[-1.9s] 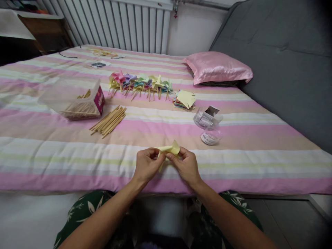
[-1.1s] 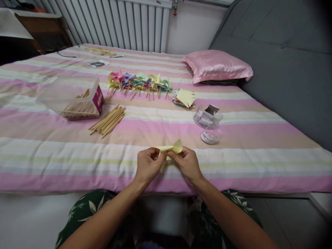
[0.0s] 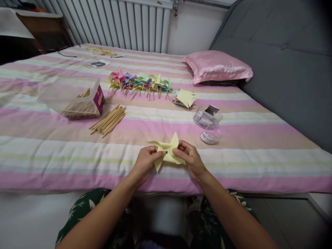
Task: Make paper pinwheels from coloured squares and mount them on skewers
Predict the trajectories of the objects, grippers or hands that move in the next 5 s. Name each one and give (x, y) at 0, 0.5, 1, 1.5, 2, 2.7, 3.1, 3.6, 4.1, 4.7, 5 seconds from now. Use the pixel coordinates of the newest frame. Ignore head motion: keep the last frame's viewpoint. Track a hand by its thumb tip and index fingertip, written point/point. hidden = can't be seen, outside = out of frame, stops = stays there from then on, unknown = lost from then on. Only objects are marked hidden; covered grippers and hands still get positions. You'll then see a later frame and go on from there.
left hand: (168, 152)/(165, 155) (170, 156)/(168, 159) (121, 129)/(121, 127) (110, 128)/(108, 127) (109, 127)/(107, 128) (112, 128)/(108, 128) (119, 128)/(115, 129) (114, 128)/(111, 128) (113, 129)/(110, 129) (109, 127)/(107, 130) (111, 128)/(108, 131)
right hand: (173, 150)/(173, 147) (169, 155)/(168, 153) (172, 152)/(171, 150) stops

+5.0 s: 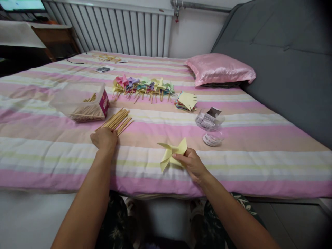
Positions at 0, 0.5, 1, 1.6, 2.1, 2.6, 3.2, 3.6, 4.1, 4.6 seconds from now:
yellow paper pinwheel: (172, 154) (172, 154) (172, 154) (172, 154) (173, 153) (175, 152) (169, 162) (168, 161) stops
wooden skewer: hidden (119, 125) (128, 132) (122, 133) (151, 145) (155, 144) (162, 147) (162, 149) (161, 152) (161, 152)
left hand: (115, 130)/(112, 133) (117, 132)/(115, 133) (120, 137)/(120, 137) (114, 137)/(113, 138) (143, 147)/(141, 147) (152, 145)/(151, 146) (157, 149)/(158, 151) (156, 150)/(157, 154) (158, 151)/(156, 158) (157, 151)/(156, 157)
right hand: (173, 154)/(172, 153) (172, 155)/(172, 153) (172, 154)/(172, 153) (172, 155)/(171, 153) (173, 154)/(172, 151) (175, 153)/(173, 150) (173, 162)/(171, 161) (173, 160)/(171, 157) stops

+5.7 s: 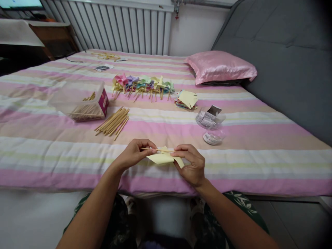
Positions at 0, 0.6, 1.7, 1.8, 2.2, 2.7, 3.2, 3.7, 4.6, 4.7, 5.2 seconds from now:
yellow paper pinwheel: (167, 157) (167, 157) (168, 158) (168, 158) (169, 157) (173, 148) (168, 131) (174, 132) (175, 133) (175, 133) (181, 140)
wooden skewer: (158, 150) (158, 150) (159, 151) (159, 151) (159, 152) (159, 150) (158, 143) (166, 146) (167, 146) (168, 146) (171, 152)
left hand: (157, 152)/(156, 152) (158, 152)/(156, 152) (158, 153)/(155, 153) (158, 153)/(155, 154) (158, 154)/(156, 156) (157, 153)/(160, 152) (159, 148)/(159, 150) (169, 152)/(165, 155) (168, 154)/(165, 156) (168, 154)/(165, 156) (170, 160)/(167, 163)
right hand: (174, 157)/(172, 155) (175, 157)/(172, 155) (177, 156)/(176, 155) (177, 155)/(176, 154) (176, 155)/(178, 153) (175, 150)/(179, 147) (190, 140)/(193, 135) (177, 146)/(175, 147) (183, 143)/(183, 145) (184, 142)/(183, 142) (182, 142)/(183, 140)

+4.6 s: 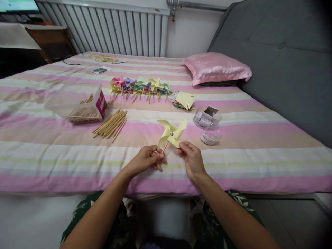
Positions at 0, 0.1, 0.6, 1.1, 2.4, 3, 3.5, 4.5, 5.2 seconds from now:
yellow paper pinwheel: (172, 134) (172, 134) (178, 141) (180, 142) (175, 135) (171, 130) (173, 133) (178, 138) (177, 138)
wooden skewer: (165, 147) (165, 147) (168, 153) (169, 154) (170, 149) (168, 145) (169, 149) (172, 153) (172, 153)
left hand: (166, 155)/(163, 157) (166, 155)/(163, 157) (168, 161)/(165, 164) (168, 163)/(164, 165) (173, 159)/(172, 161) (170, 156)/(170, 158) (172, 159)/(170, 161) (173, 165)/(173, 169) (174, 165)/(173, 168)
right hand: (180, 144)/(180, 146) (181, 143)/(180, 143) (179, 143)/(180, 141) (179, 144)/(180, 144) (168, 152)/(165, 153) (171, 150)/(176, 141) (177, 146)/(180, 142) (178, 147)/(178, 146) (178, 147)/(177, 144)

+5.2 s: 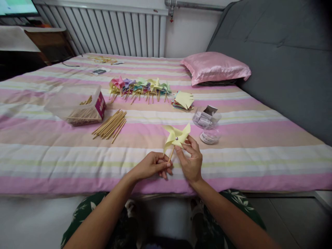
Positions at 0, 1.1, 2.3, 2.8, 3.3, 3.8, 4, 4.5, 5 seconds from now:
yellow paper pinwheel: (176, 138) (168, 130) (182, 139) (183, 140) (182, 140) (185, 138) (185, 138) (173, 127) (175, 132)
wooden skewer: (172, 153) (166, 144) (172, 152) (172, 153) (172, 153) (174, 151) (174, 151) (167, 142) (170, 145)
left hand: (174, 165)/(172, 168) (170, 155)/(166, 157) (169, 160)/(169, 162) (169, 161)/(169, 163) (170, 161)/(170, 164) (170, 160)/(170, 163) (170, 159)/(168, 163) (168, 152)/(166, 156) (170, 156)/(169, 159)
right hand: (178, 147)/(176, 144) (183, 146)/(187, 143) unknown

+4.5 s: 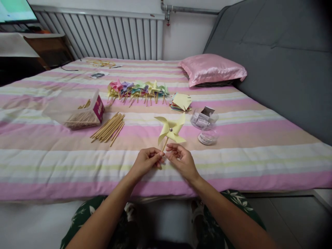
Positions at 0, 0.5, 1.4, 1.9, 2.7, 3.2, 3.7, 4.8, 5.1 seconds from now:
yellow paper pinwheel: (171, 129) (173, 134) (173, 135) (172, 132) (168, 134) (169, 136) (171, 135) (169, 132) (173, 133)
left hand: (166, 154)/(164, 158) (168, 158)/(168, 161) (168, 160)/(164, 162) (168, 161)/(163, 163) (168, 162)/(161, 164) (167, 162)/(161, 164) (167, 162)/(162, 164) (166, 160)/(164, 164) (167, 159)/(165, 163)
right hand: (167, 153)/(168, 146) (166, 154)/(163, 156) (165, 155)/(163, 156) (164, 156)/(163, 157) (162, 158)/(165, 159) (163, 157)/(163, 160) (164, 157)/(163, 159) (164, 156)/(163, 157) (165, 156)/(162, 154)

